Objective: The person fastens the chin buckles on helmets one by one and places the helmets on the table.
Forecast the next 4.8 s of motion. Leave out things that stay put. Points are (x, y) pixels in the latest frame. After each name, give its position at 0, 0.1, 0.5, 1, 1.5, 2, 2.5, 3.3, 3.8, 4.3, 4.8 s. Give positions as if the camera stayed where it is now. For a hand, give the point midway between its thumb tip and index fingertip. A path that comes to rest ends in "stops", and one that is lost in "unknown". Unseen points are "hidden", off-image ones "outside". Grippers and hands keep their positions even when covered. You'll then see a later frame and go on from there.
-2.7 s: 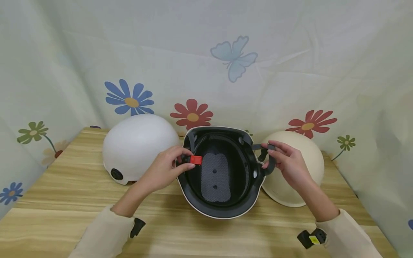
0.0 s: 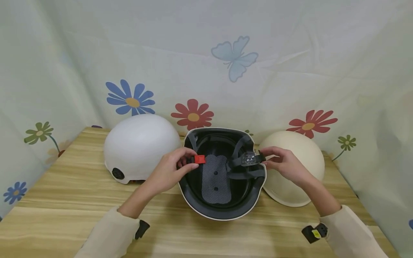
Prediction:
matte white helmet: (222, 174) (222, 174) (222, 174) (222, 175) (222, 173) (223, 171) (223, 169) (222, 166) stops
left hand: (193, 161) (193, 161) (193, 161) (193, 162) (192, 160) (195, 161) (199, 160) (208, 164) stops
right hand: (255, 157) (255, 157) (255, 158) (254, 160) (255, 154) (251, 154) (239, 161) (225, 170) (223, 172) (223, 175) (225, 171)

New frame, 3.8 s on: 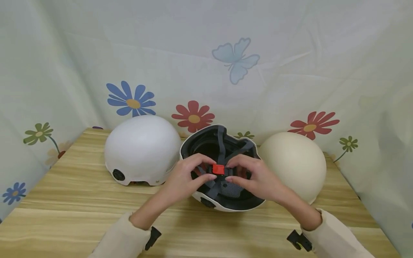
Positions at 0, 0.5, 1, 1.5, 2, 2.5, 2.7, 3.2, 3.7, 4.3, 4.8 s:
left hand: (211, 170) (210, 171) (208, 169) (208, 166) (209, 168) (209, 168) (213, 169) (211, 168) (207, 180) (200, 189) (197, 184)
right hand: (223, 174) (223, 177) (226, 174) (226, 173) (225, 172) (223, 175) (222, 176) (222, 175) (226, 179) (233, 190) (228, 203)

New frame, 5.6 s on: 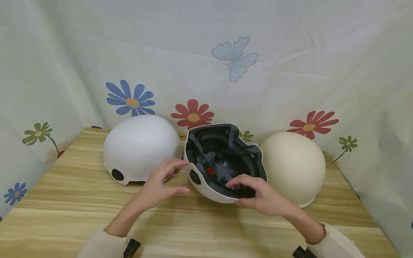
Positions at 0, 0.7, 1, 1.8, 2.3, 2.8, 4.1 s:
matte white helmet: (225, 164) (217, 159) (220, 157) (225, 154) (228, 153) (234, 152) (227, 152)
left hand: (186, 174) (189, 169) (193, 169) (200, 171) (201, 172) (202, 174) (193, 165)
right hand: (226, 193) (227, 169) (232, 161) (239, 155) (244, 154) (252, 150) (259, 148)

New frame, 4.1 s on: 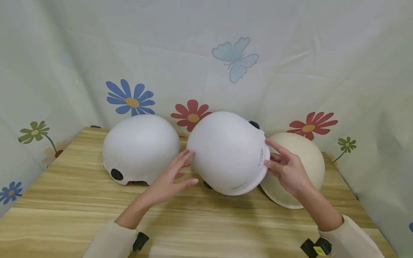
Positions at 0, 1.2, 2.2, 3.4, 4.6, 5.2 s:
matte white helmet: (227, 153) (223, 159) (218, 161) (218, 157) stops
left hand: (193, 165) (190, 165) (190, 164) (193, 162) (171, 175) (148, 178)
right hand: (259, 149) (248, 164) (243, 170) (241, 169) (242, 175) (232, 183)

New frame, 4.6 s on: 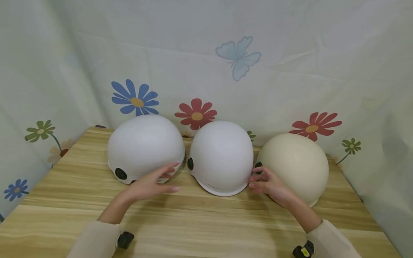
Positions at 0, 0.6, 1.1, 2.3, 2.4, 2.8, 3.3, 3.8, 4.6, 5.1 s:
left hand: (175, 174) (152, 176) (130, 172) (110, 164) (111, 164) unknown
right hand: (246, 175) (236, 182) (226, 182) (191, 187) (189, 186) (183, 181) (177, 176) (173, 173) (175, 165) (172, 162)

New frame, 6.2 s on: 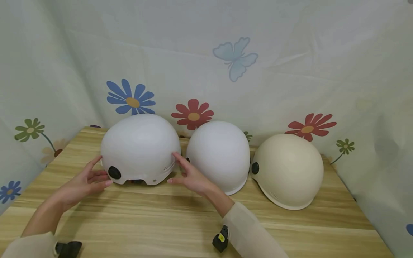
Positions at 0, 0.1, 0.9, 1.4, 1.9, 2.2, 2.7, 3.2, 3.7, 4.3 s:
glossy white helmet: (141, 149) (141, 149) (137, 144) (135, 142) (135, 140) (141, 141) (144, 143) (147, 143) (150, 142) (157, 144)
left hand: (104, 165) (104, 165) (104, 157) (102, 156) (107, 152) (115, 151) (120, 153) (117, 151) (122, 153) (129, 153)
right hand: (167, 164) (168, 164) (168, 161) (168, 159) (173, 158) (179, 154) (181, 154) (183, 155) stops

